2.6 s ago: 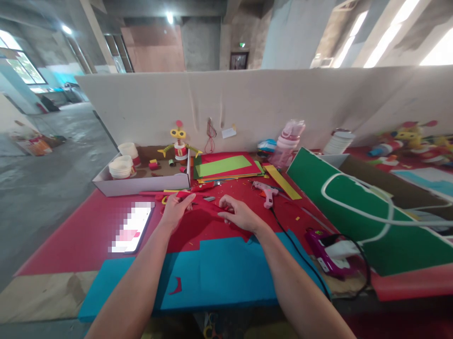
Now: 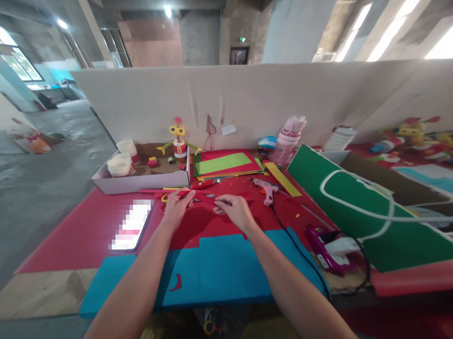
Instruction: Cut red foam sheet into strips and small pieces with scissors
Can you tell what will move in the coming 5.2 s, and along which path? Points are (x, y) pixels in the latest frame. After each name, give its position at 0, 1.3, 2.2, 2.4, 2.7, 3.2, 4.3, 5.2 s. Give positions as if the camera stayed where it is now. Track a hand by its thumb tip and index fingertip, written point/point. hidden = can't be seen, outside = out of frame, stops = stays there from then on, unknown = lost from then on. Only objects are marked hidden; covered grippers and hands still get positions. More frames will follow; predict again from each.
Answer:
long red foam strip: (203, 198) (200, 195) (217, 192) (216, 193) (214, 191) (210, 192) (212, 200) (215, 203)
left hand: (195, 191)/(192, 202) (183, 186)/(186, 190) (213, 189)/(214, 196) (216, 193)/(215, 197) (214, 191)/(211, 197) (209, 191)/(208, 194) (210, 197)/(209, 198) (217, 203)/(215, 203)
right hand: (214, 201)/(213, 201) (216, 200)/(217, 202) (219, 195)/(218, 197) (218, 194)/(215, 198) (219, 194)/(217, 197) (219, 199)/(220, 193) unknown

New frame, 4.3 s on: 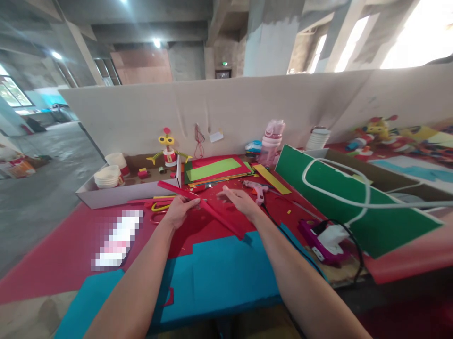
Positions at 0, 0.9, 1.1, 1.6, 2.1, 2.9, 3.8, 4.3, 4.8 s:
long red foam strip: (202, 203) (205, 205) (204, 203) (200, 201) (205, 202) (201, 199) (203, 203) (190, 192) (185, 190)
left hand: (200, 200)/(200, 202) (208, 205)/(206, 206) (206, 202)/(204, 206) (202, 197)/(200, 201) (209, 201)/(203, 206) (199, 194)/(197, 199) (208, 201)/(205, 206) (193, 192)/(192, 197) (189, 190)/(188, 194)

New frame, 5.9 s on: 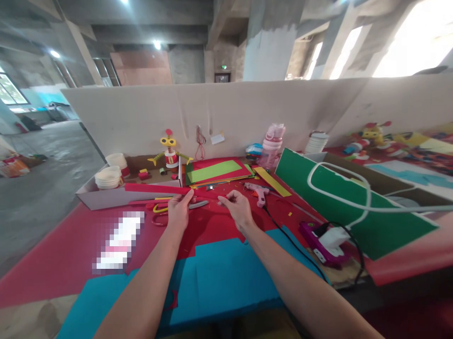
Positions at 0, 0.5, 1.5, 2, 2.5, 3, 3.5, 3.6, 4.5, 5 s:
long red foam strip: (188, 192) (189, 192) (188, 192) (191, 193) (192, 193) (197, 195) (204, 199) (205, 199) (189, 192) (202, 197)
left hand: (193, 191)/(192, 194) (194, 191)/(192, 194) (195, 192)/(193, 195) (197, 193)/(197, 197) (199, 193)/(199, 197) (206, 197)/(204, 201) (211, 201)/(209, 204) (212, 201)/(209, 204) (191, 189)/(187, 196) (211, 197)/(207, 204)
right hand: (219, 196)/(228, 200) (220, 196)/(224, 190) (217, 205)/(222, 204) (215, 206)/(216, 206) (215, 205)/(215, 203) (215, 207)/(212, 199) (211, 205)/(210, 206) (211, 204)/(210, 206) (211, 204)/(214, 207) (211, 196)/(213, 207)

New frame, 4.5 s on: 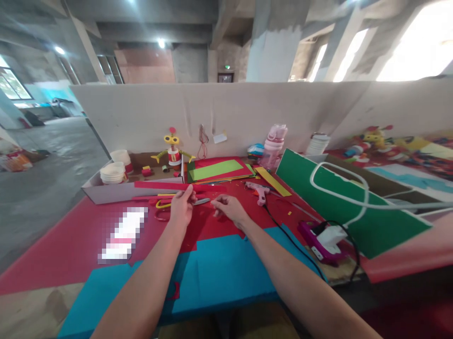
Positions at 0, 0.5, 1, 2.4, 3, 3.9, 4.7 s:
long red foam strip: (191, 188) (204, 193) (202, 194) (200, 193) (209, 193) (230, 187) (224, 234)
left hand: (193, 186)/(189, 192) (213, 193)/(209, 201) (211, 194)/(210, 200) (200, 189)/(198, 196) (200, 189)/(197, 196) (203, 194)/(205, 195) (210, 198)/(209, 195)
right hand: (212, 200)/(215, 203) (213, 192)/(214, 204) (213, 192)/(215, 205) (217, 193)/(217, 198) (217, 192)/(218, 204) (232, 184)/(234, 188) (209, 207)/(205, 218)

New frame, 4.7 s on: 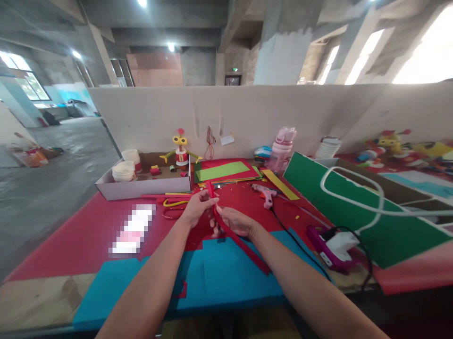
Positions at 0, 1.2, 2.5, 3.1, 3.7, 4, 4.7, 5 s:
long red foam strip: (231, 234) (235, 247) (248, 246) (247, 244) (245, 247) (248, 249) (253, 252) (252, 256)
left hand: (218, 198)/(217, 196) (214, 195)/(212, 196) (217, 200)/(213, 205) (216, 199)/(213, 203) stops
right hand: (216, 207)/(212, 218) (214, 212)/(210, 219) (222, 197)/(212, 209) (222, 200)/(213, 206) (219, 204)/(215, 205) (216, 206)/(216, 207) (217, 202)/(216, 210) (217, 201)/(217, 211)

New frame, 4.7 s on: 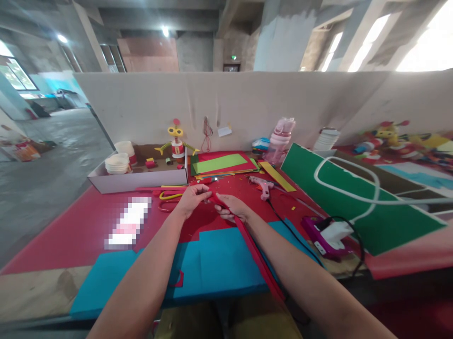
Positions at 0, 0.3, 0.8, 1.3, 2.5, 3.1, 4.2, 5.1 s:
long red foam strip: (249, 242) (247, 246) (251, 246) (238, 243) (239, 244) (242, 244) (239, 235) (230, 219)
left hand: (215, 193)/(212, 194) (213, 192)/(211, 193) (213, 196)/(215, 194) (211, 191)/(207, 195) (212, 191)/(209, 195) (213, 189)/(209, 193) (212, 188)/(210, 193) (210, 185)/(206, 192)

